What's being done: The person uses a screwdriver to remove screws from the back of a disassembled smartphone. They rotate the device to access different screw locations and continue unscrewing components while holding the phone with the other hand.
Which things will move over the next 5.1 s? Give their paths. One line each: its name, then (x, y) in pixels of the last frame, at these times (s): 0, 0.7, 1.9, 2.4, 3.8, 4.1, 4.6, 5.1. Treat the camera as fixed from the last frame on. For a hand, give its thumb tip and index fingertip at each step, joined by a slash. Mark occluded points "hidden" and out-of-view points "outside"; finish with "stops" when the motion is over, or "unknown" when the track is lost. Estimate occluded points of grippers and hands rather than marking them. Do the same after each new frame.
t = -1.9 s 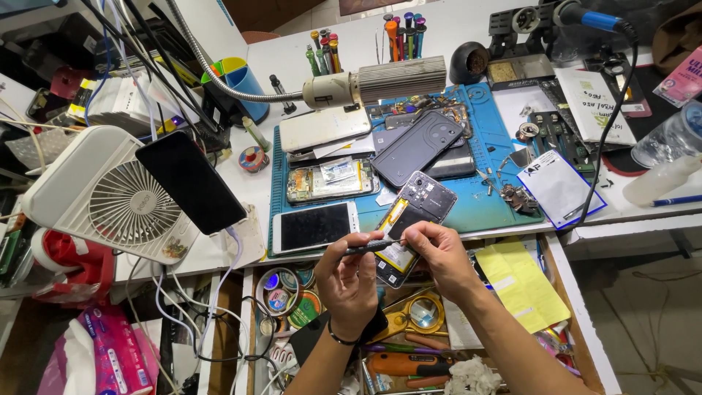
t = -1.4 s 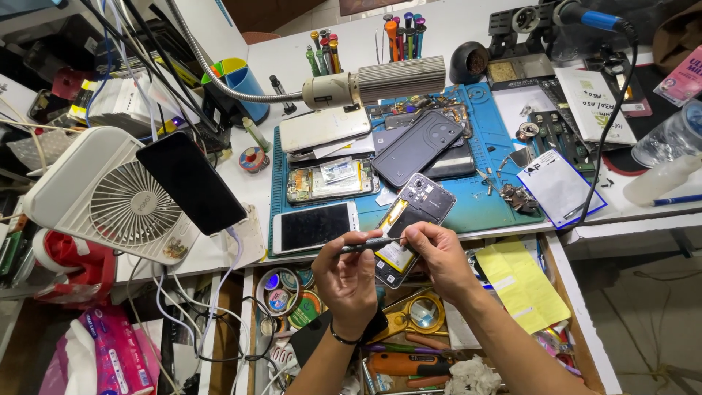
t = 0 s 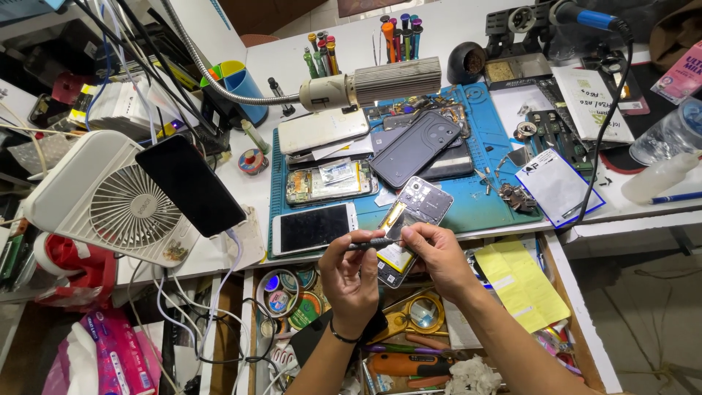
disassembled smartphone with yellow-edged battery: (408, 229) (410, 223) (421, 209) (413, 216) (424, 214) stops
dark precision screwdriver: (370, 244) (348, 241) (345, 231) (334, 230) (346, 224) (341, 226) (340, 228) (346, 225)
left hand: (371, 254)/(349, 239) (350, 253)/(324, 242) (349, 237)/(328, 225) (340, 232)/(324, 214) (349, 230)/(335, 205) (344, 230)/(321, 213) (342, 230)/(323, 214) (350, 228)/(336, 209)
right hand: (402, 231)/(402, 248) (422, 226)/(397, 217) (411, 233)/(411, 196) (405, 240)/(404, 200) (415, 237)/(427, 185) stops

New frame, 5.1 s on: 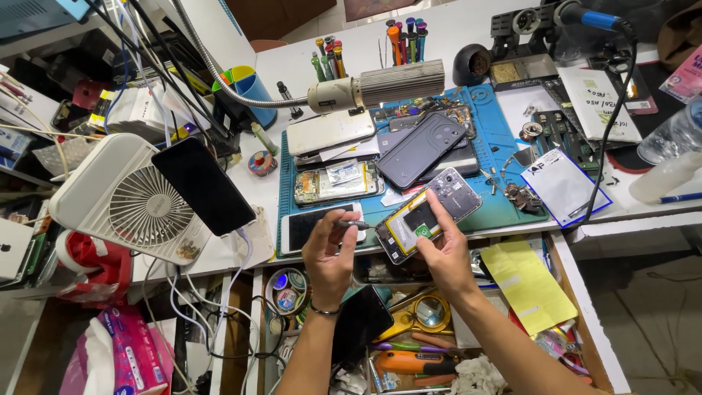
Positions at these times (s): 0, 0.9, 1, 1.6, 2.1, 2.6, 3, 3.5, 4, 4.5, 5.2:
disassembled smartphone with yellow-edged battery: (427, 216) (430, 214) (433, 213) (442, 209) (469, 200) (465, 201) (465, 201) (463, 202) (482, 196) (472, 198) (467, 198)
dark precision screwdriver: (352, 224) (353, 223) (354, 223) (339, 216) (373, 164) (375, 154) (380, 147) (363, 173) (376, 236) hidden hidden
left hand: (356, 228)/(343, 209) (356, 229)/(339, 210) (356, 229)/(344, 208) (345, 223)/(318, 200) (374, 171)/(362, 150) (378, 160)/(371, 140) (381, 154)/(376, 133) (365, 179)/(350, 163) (372, 246)/(378, 230) (365, 251)/(383, 220) (354, 258)/(377, 232)
right hand: (419, 239)/(430, 186) (422, 237)/(433, 182) (423, 236)/(435, 182) (428, 231)/(428, 195) (452, 218)/(449, 202) (449, 220)/(443, 206) (449, 221)/(444, 206) (448, 221)/(442, 207) (465, 213)/(460, 198) (455, 217)/(450, 203) (451, 218)/(446, 202)

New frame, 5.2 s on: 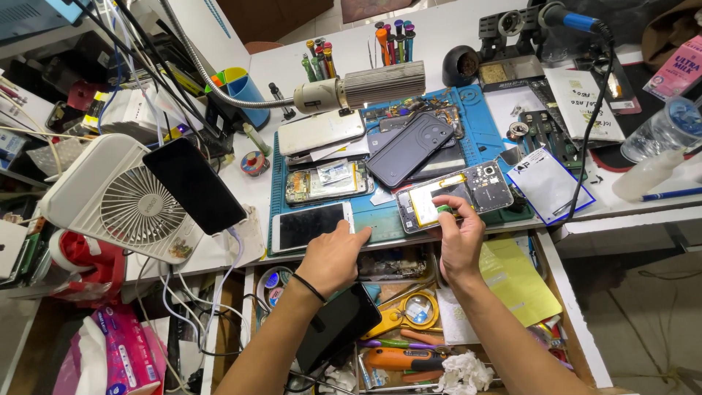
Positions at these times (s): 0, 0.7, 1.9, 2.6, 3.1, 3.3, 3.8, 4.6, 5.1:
disassembled smartphone with yellow-edged battery: (454, 196) (455, 197) (454, 197) (454, 197) (454, 196) (450, 199) (430, 203) (416, 214) (415, 213)
dark precision screwdriver: hidden hidden hidden hidden (365, 233) (366, 221) (369, 237) (367, 242) (381, 246)
left hand: (344, 257)/(368, 231) (349, 252)/(367, 224) (349, 260)/(378, 225) (347, 262)/(368, 218) (354, 247)/(368, 194) (366, 232)/(356, 175) (379, 241)/(372, 208) (372, 255)/(352, 239) (386, 257)/(371, 249)
right hand: (439, 216)/(434, 201) (440, 215)/(435, 200) (439, 216)/(434, 200) (440, 215)/(434, 199) (439, 215)/(434, 199) (436, 213)/(429, 201) (425, 209)/(415, 212) (419, 217)/(414, 232) (418, 217)/(412, 233)

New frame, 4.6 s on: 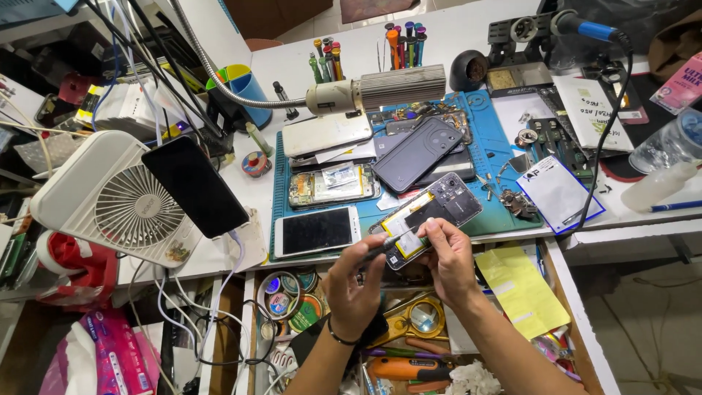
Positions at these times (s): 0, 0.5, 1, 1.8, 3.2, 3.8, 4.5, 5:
disassembled smartphone with yellow-edged battery: (424, 221) (423, 219) (423, 220) (429, 215) (438, 207) (437, 207) (435, 209) (430, 213)
dark precision screwdriver: (378, 250) (393, 255) (389, 252) (349, 247) (355, 242) (355, 241) (361, 240) (352, 236)
left hand: (383, 263)/(364, 248) (397, 266)/(384, 258) (395, 263)/(380, 247) (361, 254)/(329, 244) (365, 246)/(347, 232) (365, 246)/(344, 231) (369, 247)/(354, 228) (362, 239)/(341, 211)
right hand: (428, 224)/(422, 239) (427, 224)/(420, 240) (421, 226)/(417, 242) (423, 235)/(415, 220) (427, 230)/(428, 223) (428, 231)/(428, 225) (424, 234)/(419, 228) (422, 232)/(418, 223)

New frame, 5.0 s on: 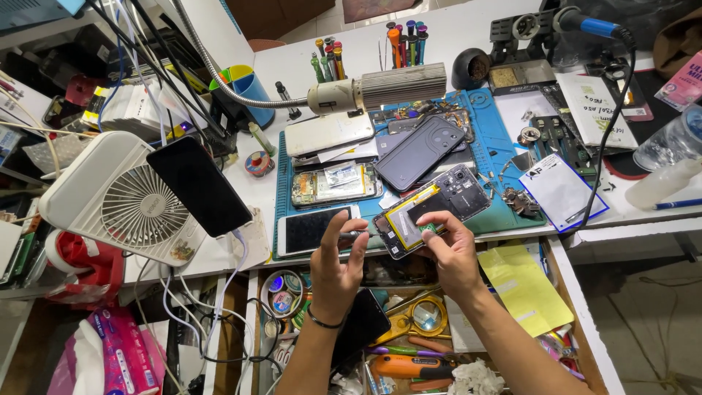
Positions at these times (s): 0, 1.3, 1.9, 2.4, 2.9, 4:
disassembled smartphone with yellow-edged battery: (431, 212) (420, 220) (422, 221) (426, 219) (432, 216) (433, 215)
left hand: (363, 237)/(342, 210) (360, 235)/(342, 209) (368, 240)/(363, 216) (369, 238)/(361, 213) (369, 237)/(358, 213) (371, 239)/(354, 225)
right hand: (424, 231)/(420, 222) (414, 239)/(409, 232) (416, 236)/(413, 222) (421, 233)/(419, 213) (427, 230)/(427, 203) (427, 229)/(431, 200)

